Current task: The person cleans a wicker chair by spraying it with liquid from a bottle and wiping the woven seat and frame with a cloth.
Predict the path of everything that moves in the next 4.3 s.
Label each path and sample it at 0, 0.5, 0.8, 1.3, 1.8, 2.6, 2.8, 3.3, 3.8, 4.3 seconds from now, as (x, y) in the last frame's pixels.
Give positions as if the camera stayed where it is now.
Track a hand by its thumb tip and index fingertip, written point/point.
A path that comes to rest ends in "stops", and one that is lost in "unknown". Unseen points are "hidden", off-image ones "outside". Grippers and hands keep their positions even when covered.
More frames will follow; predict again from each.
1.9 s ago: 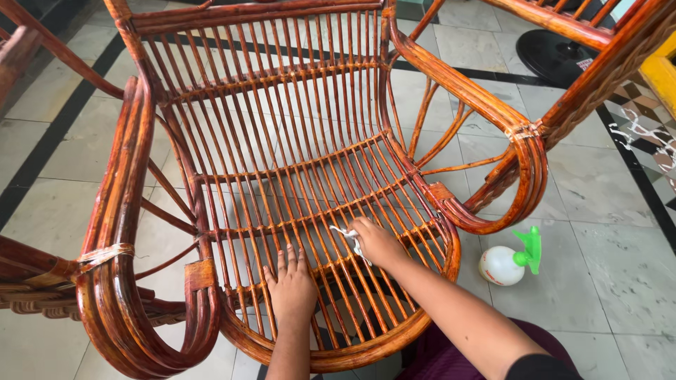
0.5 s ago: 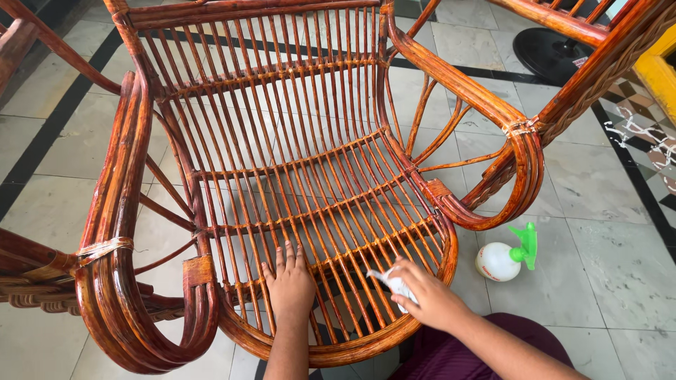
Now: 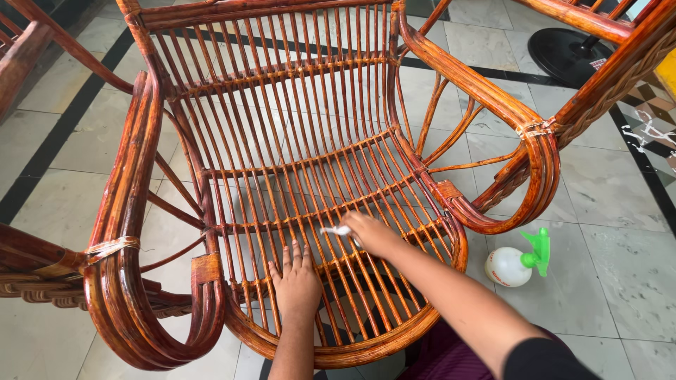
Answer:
white cloth: (345, 232) (369, 303) (344, 272) (348, 278) (338, 241) hidden hidden hidden (400, 241) (332, 232)
left hand: (304, 269)/(305, 245) (305, 270)/(306, 246) (321, 271)/(304, 247) (312, 269)/(305, 246) (304, 268)/(306, 244) (302, 267)/(301, 245) (302, 268)/(302, 245) (301, 264)/(301, 238) (307, 269)/(307, 246) (318, 263)/(306, 244)
right hand: (349, 233)/(342, 228) (381, 302)/(362, 301) (352, 268)/(339, 266) (354, 274)/(344, 269) (346, 243)/(336, 234) (359, 254)/(348, 237) (361, 251)/(351, 235) (344, 258)/(335, 243) (375, 220)/(361, 210) (332, 248)/(335, 225)

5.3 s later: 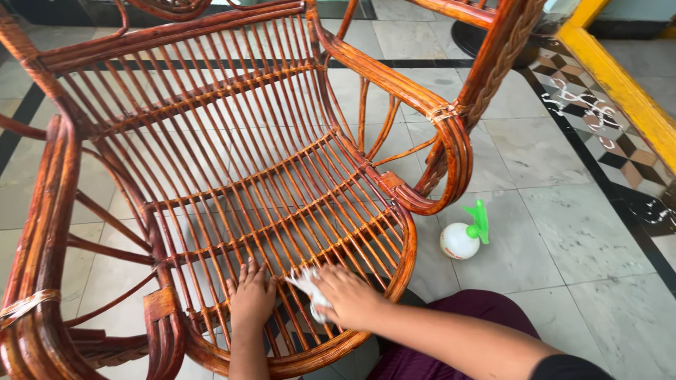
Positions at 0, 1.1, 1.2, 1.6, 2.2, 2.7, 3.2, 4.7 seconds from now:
white cloth: (313, 291) (319, 270) (315, 251) (310, 251) (311, 219) (355, 266) (331, 213) (343, 259)
left hand: (273, 276)/(262, 262) (298, 278)/(278, 259) stops
right hand: (315, 308)/(313, 276) (326, 283)/(317, 262) (317, 257)/(314, 238) (302, 261)/(305, 237) (314, 228)/(314, 212) (361, 279)/(360, 257) (332, 219)/(333, 202) (357, 265)/(346, 253)

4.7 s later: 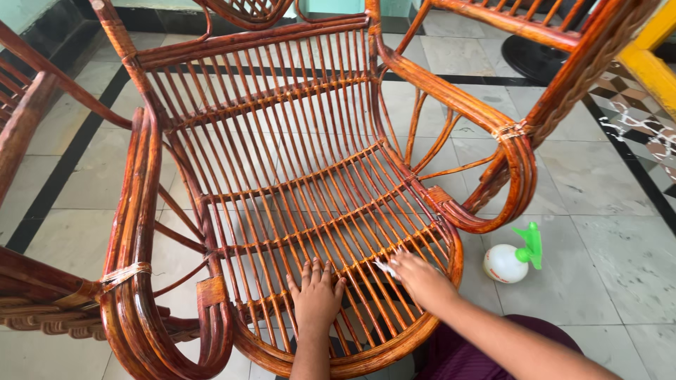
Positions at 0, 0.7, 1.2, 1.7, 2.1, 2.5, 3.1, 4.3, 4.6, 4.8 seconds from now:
white cloth: (389, 269) (392, 282) (366, 238) (390, 289) (376, 266) (368, 260) (338, 314) (314, 276) (302, 257) (307, 268)
left hand: (341, 278)/(326, 262) (343, 278)/(327, 261) (342, 278)/(326, 261) (342, 278)/(326, 261) (342, 278)/(327, 260) (334, 272)/(324, 259) (300, 250)/(299, 240) (348, 277)/(324, 261) (331, 256)/(314, 243) (333, 267)/(315, 255)
right hand: (402, 277)/(392, 264) (402, 292)/(391, 276) (360, 243)/(347, 230) (385, 299)/(374, 281) (364, 270)/(350, 254) (359, 263)/(345, 250) (340, 268)/(340, 247) (352, 263)/(352, 244) stops

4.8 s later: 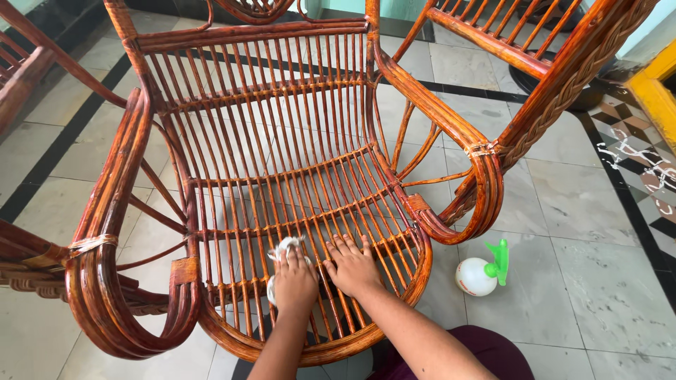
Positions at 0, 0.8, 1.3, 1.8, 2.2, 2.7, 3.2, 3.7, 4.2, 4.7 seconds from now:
white cloth: (285, 261) (286, 264) (287, 250) (291, 259) (291, 262) (292, 263) (296, 271) (331, 273) (528, 172) (414, 251)
left hand: (310, 262)/(295, 248) (310, 267)/(296, 252) (309, 256)/(293, 240) (317, 270)/(300, 248) (314, 272)/(300, 255) (315, 270)/(300, 254) (314, 271)/(305, 270) (308, 260)/(314, 259) (238, 215)/(216, 174) (323, 302)/(304, 266)
right hand: (326, 260)/(329, 241) (326, 260)/(329, 242) (327, 259)/(330, 241) (326, 257)/(328, 234) (326, 259)/(327, 237) (327, 259)/(330, 240) (326, 259)/(329, 243) (336, 277)/(332, 252) (459, 183)/(466, 156) (396, 235)/(409, 205)

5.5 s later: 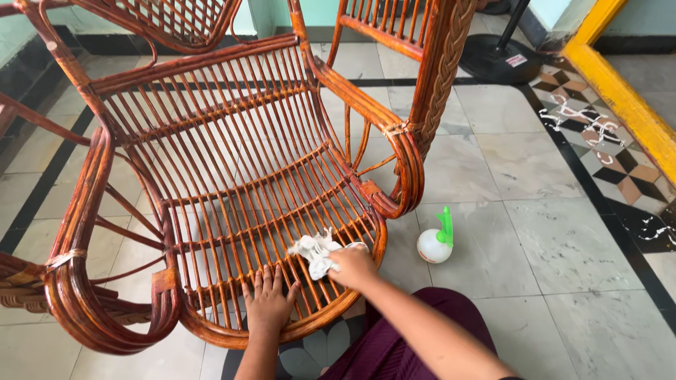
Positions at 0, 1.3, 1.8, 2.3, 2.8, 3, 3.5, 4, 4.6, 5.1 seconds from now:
white cloth: (319, 253) (428, 270) stops
left hand: (298, 283)/(277, 265) (296, 242)/(280, 221) (221, 221)/(203, 182) (144, 235)/(121, 193) (110, 236)/(95, 198) (123, 244)/(96, 223) (93, 250)/(87, 218) (88, 247)/(78, 232) (94, 253)/(78, 223) (98, 255)/(79, 227)
right hand: (332, 269)/(329, 259) (353, 249)/(345, 232) (351, 162)/(355, 117) (398, 156)/(385, 124) (394, 159)/(387, 127) (392, 159)/(385, 127) (390, 141)/(379, 115) (387, 133)/(376, 109) (384, 136)/(373, 111) (381, 129)/(372, 109)

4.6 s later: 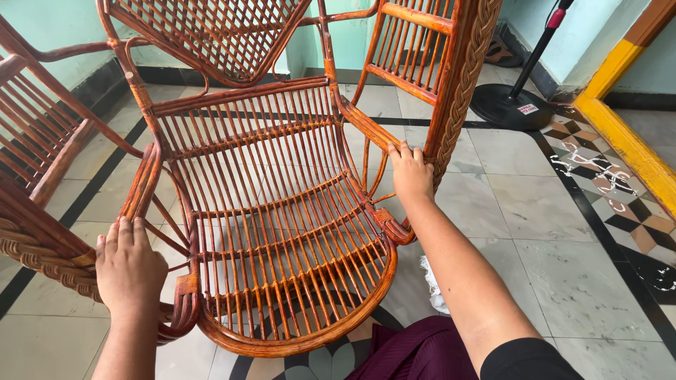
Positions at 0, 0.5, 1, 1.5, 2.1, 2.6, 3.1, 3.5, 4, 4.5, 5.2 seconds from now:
wicker swing chair: (275, 203) (274, 203) (275, 201) (278, 201) (275, 199) (274, 199) (277, 200) (269, 199) (249, 206) (249, 203) (221, 211)
left hand: (142, 248)/(133, 220) (145, 249)/(133, 224) (149, 243)/(135, 218) (184, 259)/(156, 234) (300, 293)/(274, 275) (295, 290)/(270, 276) (299, 294)/(272, 277) (296, 291)/(267, 274) (281, 294)/(246, 279) (284, 291)/(250, 275) (281, 294)/(246, 292)
right hand: (402, 165)/(393, 143) (400, 159)/(392, 141) (409, 165)/(399, 138) (342, 276)/(344, 250) (336, 278)/(345, 257) (342, 297)/(345, 272) (340, 293)/(343, 265) (339, 292)/(339, 268) (327, 295)/(325, 271) (328, 289)/(325, 263) (326, 279)/(316, 255)

